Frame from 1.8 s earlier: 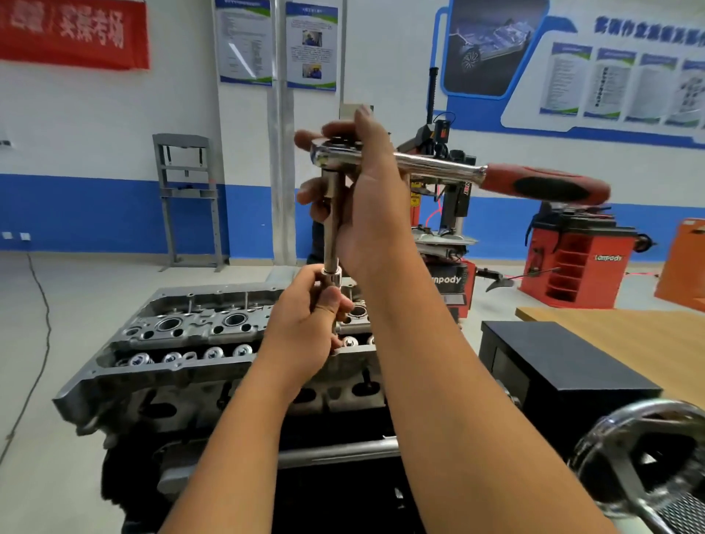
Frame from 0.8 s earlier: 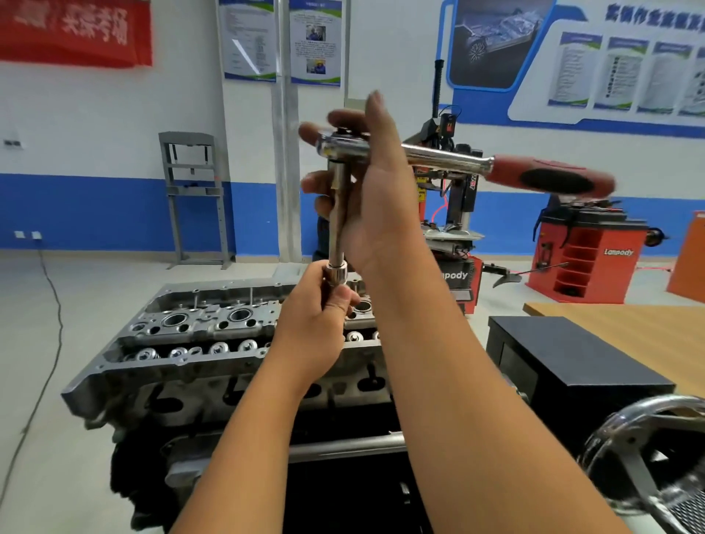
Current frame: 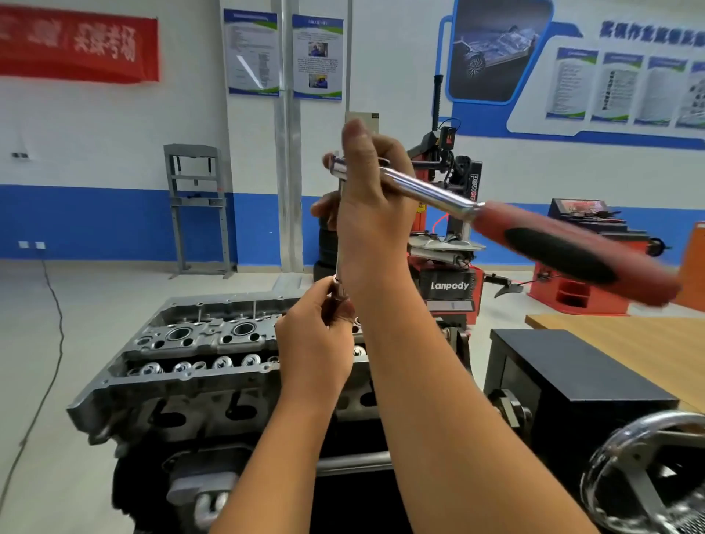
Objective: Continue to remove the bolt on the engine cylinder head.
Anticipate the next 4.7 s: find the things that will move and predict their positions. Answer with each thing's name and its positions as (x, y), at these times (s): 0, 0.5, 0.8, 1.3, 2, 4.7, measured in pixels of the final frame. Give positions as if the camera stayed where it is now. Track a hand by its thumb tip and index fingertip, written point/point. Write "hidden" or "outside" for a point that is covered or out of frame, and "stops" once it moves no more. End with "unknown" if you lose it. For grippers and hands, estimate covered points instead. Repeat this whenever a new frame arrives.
red-handled ratchet wrench with extension and socket: (438, 198) (446, 193) (425, 198) (420, 193) (403, 202) hidden
left hand: (345, 303)/(360, 301) (352, 301)/(351, 315) (341, 294)/(350, 308) (336, 296)/(349, 290) (334, 304)/(347, 287) unknown
right hand: (347, 135)/(342, 156) (352, 124)/(330, 158) (344, 128)/(320, 149) (331, 134)/(314, 154) (318, 137)/(314, 156) unknown

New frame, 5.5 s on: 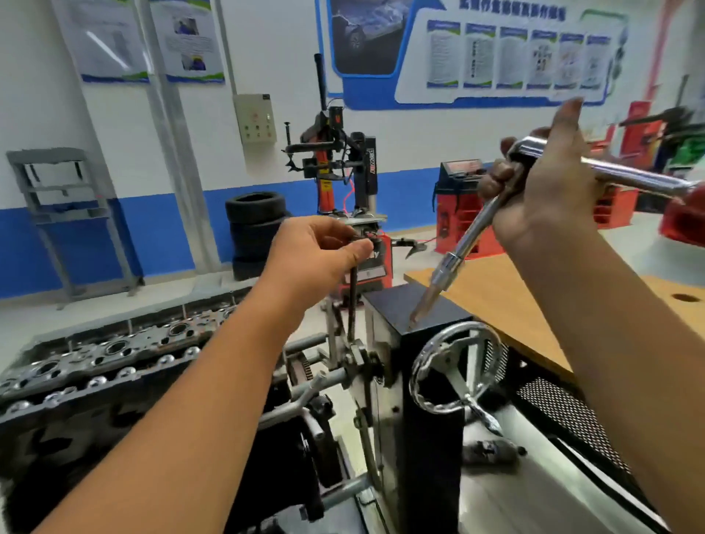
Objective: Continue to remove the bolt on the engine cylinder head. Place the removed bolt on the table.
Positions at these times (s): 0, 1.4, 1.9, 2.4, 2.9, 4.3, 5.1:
red-handled ratchet wrench with extension and socket: hidden outside outside outside outside (214, 235) (202, 220)

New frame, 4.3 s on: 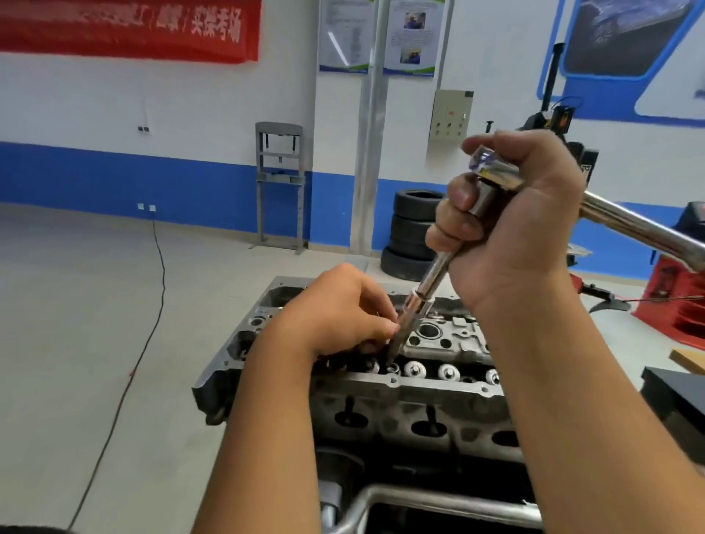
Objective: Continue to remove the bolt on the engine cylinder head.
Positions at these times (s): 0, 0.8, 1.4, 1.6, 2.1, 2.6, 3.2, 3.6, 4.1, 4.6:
red-handled ratchet wrench with extension and socket: (617, 218) (590, 188) (588, 203) (567, 170) (585, 180) (581, 180) (547, 172) (541, 166) (513, 164) (487, 159)
left hand: (389, 326)/(399, 328) (421, 300)/(431, 290) (416, 306)/(424, 308) (463, 259)/(433, 285) (465, 136)/(460, 187) (486, 136)/(470, 197) (481, 129)/(452, 198) (483, 131)/(461, 200) (486, 139)/(467, 203) (484, 188)/(472, 218)
right hand: (480, 150)/(466, 155) (437, 144)/(407, 162) (703, 120)/(642, 158) (566, 103)/(572, 122) (546, 80)/(563, 129) (568, 136)/(596, 204) (533, 137)/(578, 184) (534, 132)/(569, 187) (518, 136)/(545, 176) (503, 121)/(489, 163)

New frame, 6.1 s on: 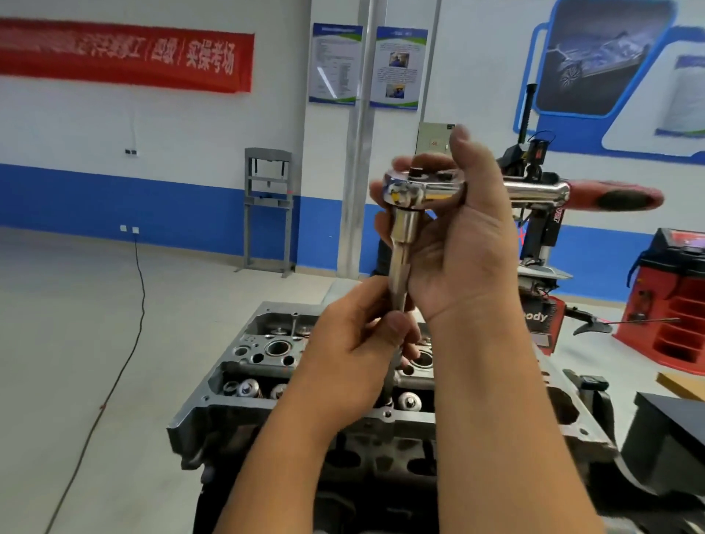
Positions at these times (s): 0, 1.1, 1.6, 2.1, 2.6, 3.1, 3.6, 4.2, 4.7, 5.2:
red-handled ratchet wrench with extension and socket: (523, 194) (563, 212) (564, 215) (563, 218) (545, 210) (568, 240) (491, 267) (541, 251) (496, 262) (446, 269)
left hand: (401, 313)/(420, 305) (404, 323)/(428, 335) (403, 332)/(420, 335) (405, 335)/(424, 333) (394, 336)/(425, 333) (408, 322)/(431, 319) (409, 322)/(427, 327) (406, 320)/(430, 309) (405, 328)/(429, 316) (399, 321)/(433, 320)
right hand: (436, 134)/(409, 164) (433, 173)/(425, 182) (407, 178)/(405, 186) (417, 168)/(391, 184) (403, 155)/(378, 207) (422, 158)/(402, 183) (374, 174)/(401, 165) (375, 190)/(381, 179) (380, 180)/(393, 179) (366, 180)/(380, 181)

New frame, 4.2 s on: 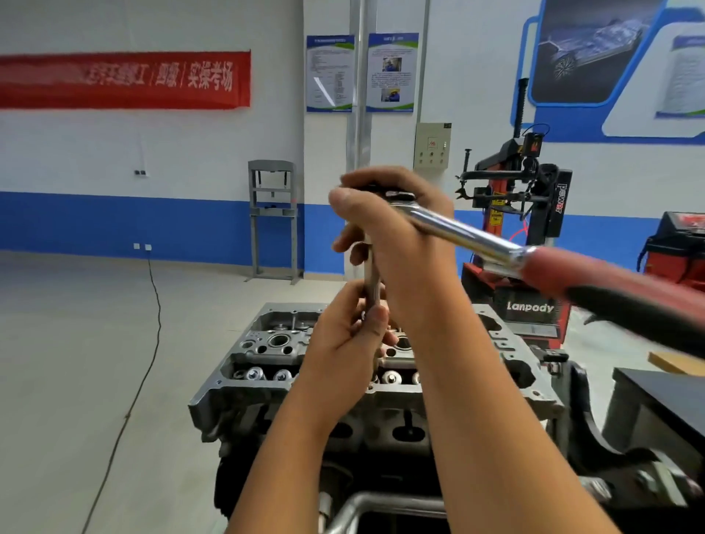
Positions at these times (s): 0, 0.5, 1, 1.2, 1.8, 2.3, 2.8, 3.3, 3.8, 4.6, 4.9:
red-handled ratchet wrench with extension and socket: (479, 242) (445, 254) (405, 262) (508, 236) (505, 241) (511, 235) (505, 227) (504, 233) (501, 223) (458, 229) (504, 225)
left hand: (380, 307)/(399, 297) (380, 314)/(396, 302) (375, 309)/(397, 304) (373, 312)/(394, 303) (376, 320)/(402, 310) (378, 322)/(397, 311) (377, 324)/(395, 312) (378, 326)/(398, 319) (374, 329)/(389, 312) (369, 332)/(381, 334) (372, 329)/(394, 322)
right hand: (340, 202)/(345, 192) (344, 194)/(354, 192) (332, 194)/(343, 195) (362, 191)/(369, 189) (375, 183)/(382, 190) (375, 185)/(383, 189) (365, 184)/(374, 184) (373, 182)/(378, 187) (367, 181)/(371, 188) (337, 183)/(340, 186) (378, 172)/(377, 183)

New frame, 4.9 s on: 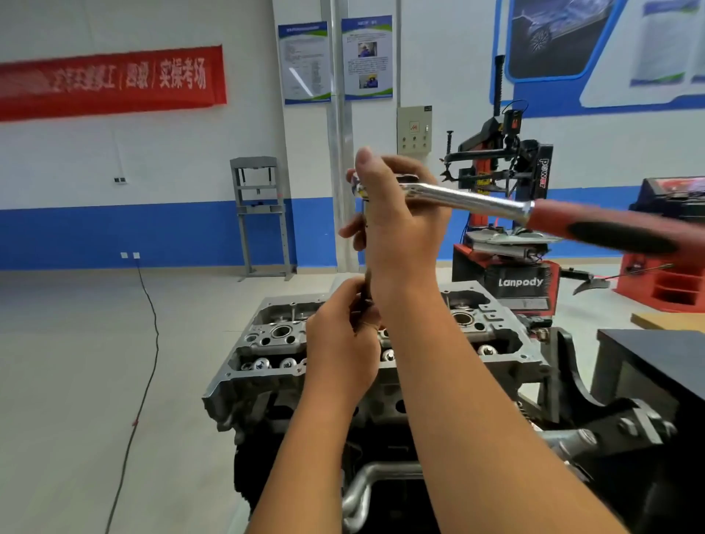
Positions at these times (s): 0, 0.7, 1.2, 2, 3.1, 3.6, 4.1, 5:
red-handled ratchet wrench with extension and socket: (483, 204) (451, 227) (480, 189) (478, 199) (446, 220) (481, 215) (418, 237) (489, 206)
left hand: (369, 311)/(389, 303) (376, 316)/(396, 309) (381, 304)/(387, 281) (367, 299)/(385, 303) (375, 303)/(392, 292) (375, 308)/(393, 296) (381, 301)/(389, 294) (377, 304)/(394, 298)
right hand: (362, 163)/(362, 173) (360, 166)/(382, 172) (419, 173)/(383, 171) (392, 139)/(359, 165) (326, 188)/(361, 175) (344, 201)/(377, 189) (328, 189)/(347, 183) (355, 176)/(382, 185)

